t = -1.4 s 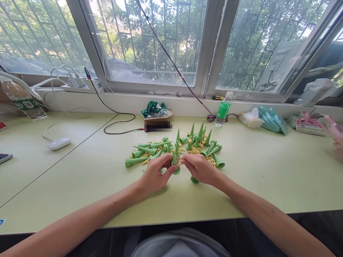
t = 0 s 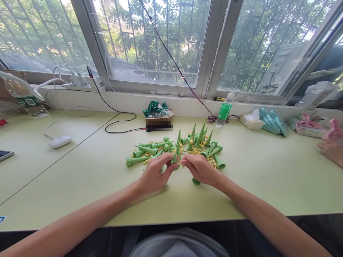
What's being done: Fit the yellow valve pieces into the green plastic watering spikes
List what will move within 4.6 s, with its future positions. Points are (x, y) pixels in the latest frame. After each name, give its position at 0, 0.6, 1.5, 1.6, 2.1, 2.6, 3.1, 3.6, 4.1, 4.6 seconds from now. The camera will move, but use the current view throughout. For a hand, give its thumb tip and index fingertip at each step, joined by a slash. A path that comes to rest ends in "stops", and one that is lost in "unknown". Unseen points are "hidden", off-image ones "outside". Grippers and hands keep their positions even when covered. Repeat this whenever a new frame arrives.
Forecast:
left hand: (177, 164)/(177, 165) (177, 157)/(174, 158) (177, 160)/(175, 161) (177, 160)/(175, 161) (177, 164)/(176, 165) (177, 160)/(175, 160) (177, 156)/(174, 157) (179, 165)/(174, 169) (179, 163)/(176, 164) (178, 159)/(176, 159)
right hand: (182, 161)/(185, 168) (182, 163)/(179, 160) (181, 163)/(179, 158) (181, 163)/(178, 157) (182, 164)/(184, 169) (181, 163)/(180, 162) (182, 162)/(179, 160) (183, 161)/(189, 169) (182, 161)/(181, 163) (182, 162)/(177, 160)

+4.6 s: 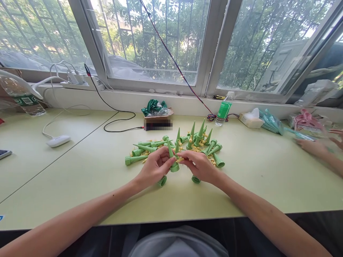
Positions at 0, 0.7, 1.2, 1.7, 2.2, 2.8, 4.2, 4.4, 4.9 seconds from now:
left hand: (177, 158)/(175, 158) (177, 162)/(176, 163) (175, 154)/(173, 156) (175, 155)/(173, 157) (177, 166)/(176, 165) (176, 160)/(175, 159) (176, 163)/(175, 164) (176, 159)/(174, 159) (176, 154)/(174, 154)
right hand: (182, 161)/(177, 159) (182, 160)/(189, 168) (181, 163)/(178, 157) (182, 161)/(178, 159) (183, 161)/(190, 169) (181, 161)/(177, 156) (180, 161)/(182, 167) (181, 163)/(178, 160) (182, 161)/(178, 156)

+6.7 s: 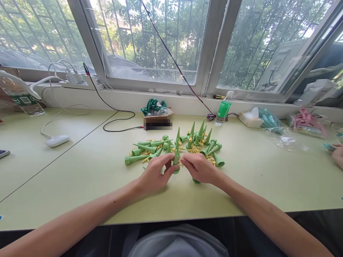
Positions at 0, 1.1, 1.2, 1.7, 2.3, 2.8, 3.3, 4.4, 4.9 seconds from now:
green plastic watering spike: (176, 163) (173, 160) (173, 160) (174, 160) (174, 159) (171, 155) (172, 158) (172, 158) (175, 161)
left hand: (177, 165)/(175, 168) (179, 162)/(175, 160) (178, 162)/(175, 161) (177, 161)/(175, 160) (176, 162)/(175, 162) (177, 155)/(173, 155) (176, 159)/(173, 160) (177, 157)/(175, 157) (176, 164)/(174, 167)
right hand: (182, 160)/(190, 169) (182, 159)/(178, 158) (182, 160)/(178, 159) (181, 162)/(177, 160) (180, 160)/(184, 167) (181, 161)/(177, 158) (182, 161)/(180, 163) (181, 159)/(177, 158) (181, 160)/(183, 168)

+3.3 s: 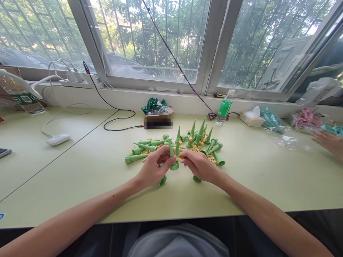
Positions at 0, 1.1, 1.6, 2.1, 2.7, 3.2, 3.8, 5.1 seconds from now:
green plastic watering spike: (173, 157) (172, 157) (175, 160) (175, 158) (174, 157) (177, 162) (178, 162) (176, 157)
left hand: (176, 158)/(173, 159) (178, 156)/(175, 156) (177, 163)/(175, 166) (177, 160)/(174, 162) (178, 157)/(175, 156) (177, 167)/(182, 166) (172, 162)/(186, 159) (179, 159)/(177, 163)
right hand: (182, 161)/(180, 162) (181, 158)/(177, 157) (181, 159)/(183, 167) (181, 155)/(188, 165) (181, 159)/(183, 164) (182, 156)/(191, 168) (182, 151)/(189, 166) (179, 157)/(189, 170)

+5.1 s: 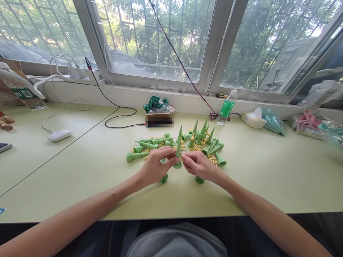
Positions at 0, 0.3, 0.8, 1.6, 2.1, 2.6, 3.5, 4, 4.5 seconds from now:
green plastic watering spike: (178, 156) (178, 158) (178, 158) (179, 161) (183, 166) (180, 159) stops
left hand: (180, 158)/(178, 162) (183, 157)/(179, 161) (182, 156)/(178, 162) (179, 164)/(185, 162) (178, 165)/(191, 163) (181, 162)/(182, 162) (183, 155)/(177, 162) (183, 156)/(176, 163) (182, 160)/(180, 163)

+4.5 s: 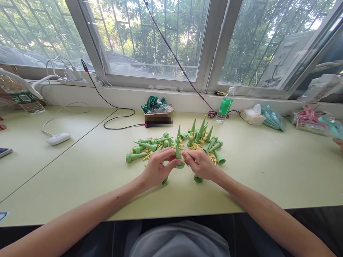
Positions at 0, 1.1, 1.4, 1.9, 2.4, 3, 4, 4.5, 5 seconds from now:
yellow valve piece: hidden hidden hidden (189, 157) (189, 157) (188, 153) (181, 155) (179, 152) (183, 149)
left hand: (181, 160)/(179, 162) (181, 157)/(184, 157) (180, 156)/(177, 161) (177, 160)/(176, 158) (177, 158)/(171, 160) (174, 150)/(172, 150) (176, 156)/(177, 160) (174, 153)/(173, 157) (175, 155)/(173, 155)
right hand: (183, 153)/(191, 163) (182, 162)/(193, 170) (182, 157)/(190, 165) (190, 146)/(189, 149) (188, 152)/(186, 152) (188, 153)/(187, 156) (181, 158)/(178, 155) (185, 154)/(179, 155) (187, 150)/(182, 151)

